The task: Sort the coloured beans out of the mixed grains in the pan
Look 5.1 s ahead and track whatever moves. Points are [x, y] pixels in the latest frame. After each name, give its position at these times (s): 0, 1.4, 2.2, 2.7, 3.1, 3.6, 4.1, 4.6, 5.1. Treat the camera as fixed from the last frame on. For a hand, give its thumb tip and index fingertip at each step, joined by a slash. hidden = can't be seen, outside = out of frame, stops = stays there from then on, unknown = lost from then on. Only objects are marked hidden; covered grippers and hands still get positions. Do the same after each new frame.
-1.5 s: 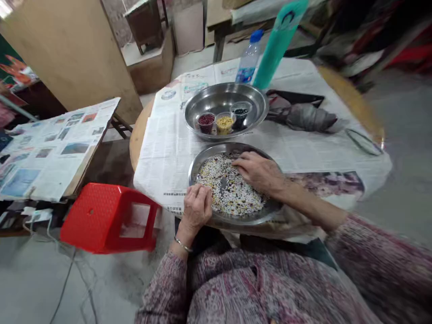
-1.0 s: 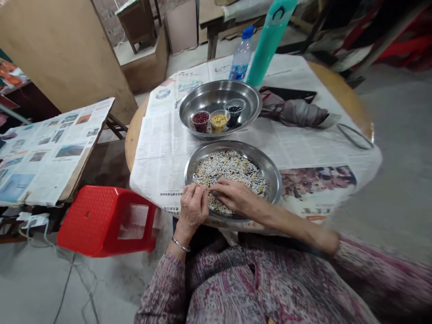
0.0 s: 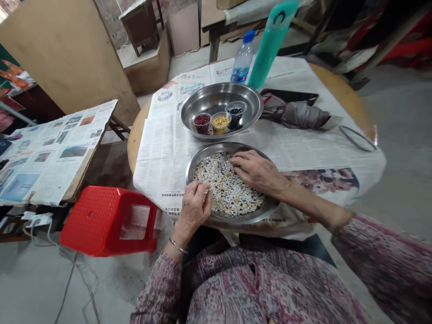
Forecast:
left hand: [210, 192]/[212, 189] [214, 198]/[213, 202] [209, 197]/[214, 195] [210, 197]/[213, 194] [209, 197]/[213, 195] [209, 198]/[214, 195] [206, 196]/[210, 190] stops
right hand: [234, 166]/[227, 162] [234, 160]/[227, 159] [208, 166]/[206, 165] [235, 202]/[237, 209] [229, 186]/[229, 191] [213, 175]/[209, 179] [221, 187]/[218, 190] [225, 171]/[222, 163] [223, 178]/[221, 183]

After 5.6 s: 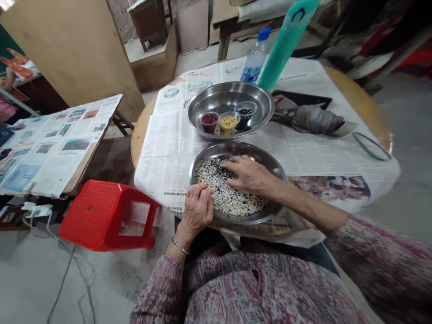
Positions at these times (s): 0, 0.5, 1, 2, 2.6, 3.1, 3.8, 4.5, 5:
left hand: [209, 197]/[214, 192] [209, 198]/[215, 193] [209, 197]/[215, 193] [208, 198]/[214, 195] [208, 198]/[214, 196] [209, 199]/[215, 194] [220, 175]/[227, 167] [218, 196]/[227, 193] [223, 186]/[229, 178]
right hand: [228, 176]/[220, 169] [227, 191]/[223, 196] [224, 178]/[215, 171] [228, 178]/[225, 181] [223, 168]/[220, 172] [232, 168]/[228, 172] [229, 172]/[225, 174] [250, 193]/[243, 187] [234, 185]/[228, 182]

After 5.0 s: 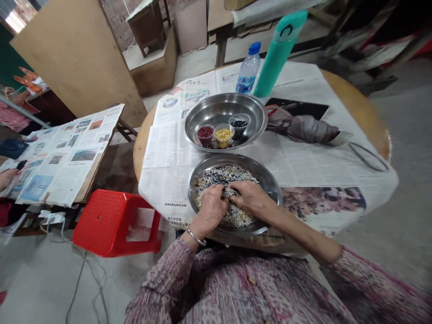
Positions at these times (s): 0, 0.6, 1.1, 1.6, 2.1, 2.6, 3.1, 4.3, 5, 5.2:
left hand: [221, 197]/[227, 189] [232, 219]/[237, 222] [222, 205]/[227, 207] [222, 182]/[226, 177] [223, 202]/[228, 197] [208, 201]/[214, 200] [213, 202]/[217, 198] [206, 206]/[212, 207] [207, 203]/[211, 202] [205, 203]/[210, 200]
right hand: [232, 196]/[227, 193] [247, 214]/[244, 218] [237, 199]/[233, 203] [232, 180]/[228, 178] [238, 202]/[233, 203] [214, 196]/[209, 195] [234, 193]/[230, 186] [230, 196]/[225, 195] [212, 179]/[210, 174] [202, 200]/[202, 197]

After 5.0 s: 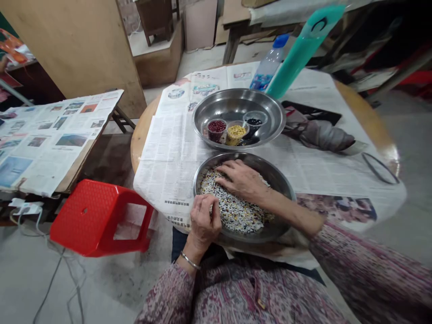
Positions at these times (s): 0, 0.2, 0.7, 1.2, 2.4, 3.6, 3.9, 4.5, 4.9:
mixed grains and beans: [234, 201] [238, 195] [233, 197] [234, 195] [235, 196] [235, 199] [236, 197] [238, 195] [236, 191]
left hand: [215, 203]/[221, 202] [214, 203]/[220, 200] [217, 205]/[221, 213] [218, 204]/[221, 211] [219, 205]/[222, 211] [218, 205]/[221, 212] [218, 204]/[221, 212] [228, 208]/[226, 205] [247, 215]/[253, 214]
right hand: [218, 177]/[216, 172] [206, 199]/[205, 196] [240, 188]/[233, 185] [237, 201]/[239, 204] [233, 191]/[226, 192] [237, 182]/[231, 180] [234, 185]/[229, 184] [258, 198]/[252, 203] [270, 199]/[259, 198]

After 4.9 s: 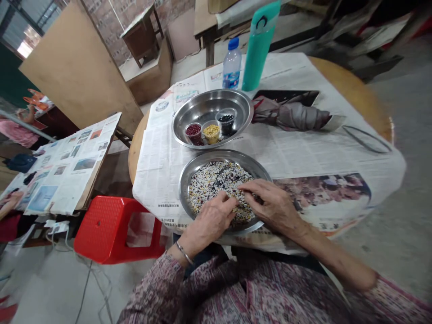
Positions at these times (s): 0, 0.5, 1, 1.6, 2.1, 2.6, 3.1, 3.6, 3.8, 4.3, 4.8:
left hand: [232, 209]/[238, 207] [246, 214]/[248, 191] [208, 185]/[216, 185] [230, 193]/[238, 193] [219, 212]/[218, 216] [228, 197]/[230, 188] [221, 190]/[228, 192] [213, 193]/[216, 186] [219, 178]/[228, 175] [229, 192]/[234, 192] [220, 198]/[221, 191]
right hand: [247, 191]/[238, 191] [252, 191]/[244, 187] [252, 191]/[243, 188] [256, 194]/[249, 198] stops

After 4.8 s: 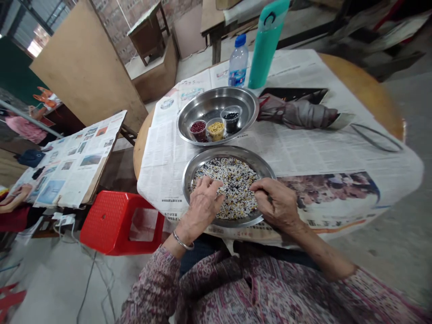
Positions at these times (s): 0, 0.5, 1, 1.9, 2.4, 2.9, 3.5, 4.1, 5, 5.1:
left hand: [222, 194]/[223, 188] [200, 195]/[204, 200] [203, 197]/[205, 206] [201, 197]/[204, 202] [201, 197]/[203, 203] [200, 197]/[204, 203] [201, 196]/[204, 203] [201, 197]/[204, 203] [199, 196]/[199, 194] [199, 196]/[200, 194]
right hand: [257, 191]/[250, 193] [257, 192]/[249, 195] [218, 207]/[213, 210] [230, 206]/[228, 209] [228, 190]/[225, 192] [220, 186]/[217, 187] [224, 208]/[218, 212] [217, 186]/[215, 187] [231, 185]/[228, 175] [230, 186]/[225, 183]

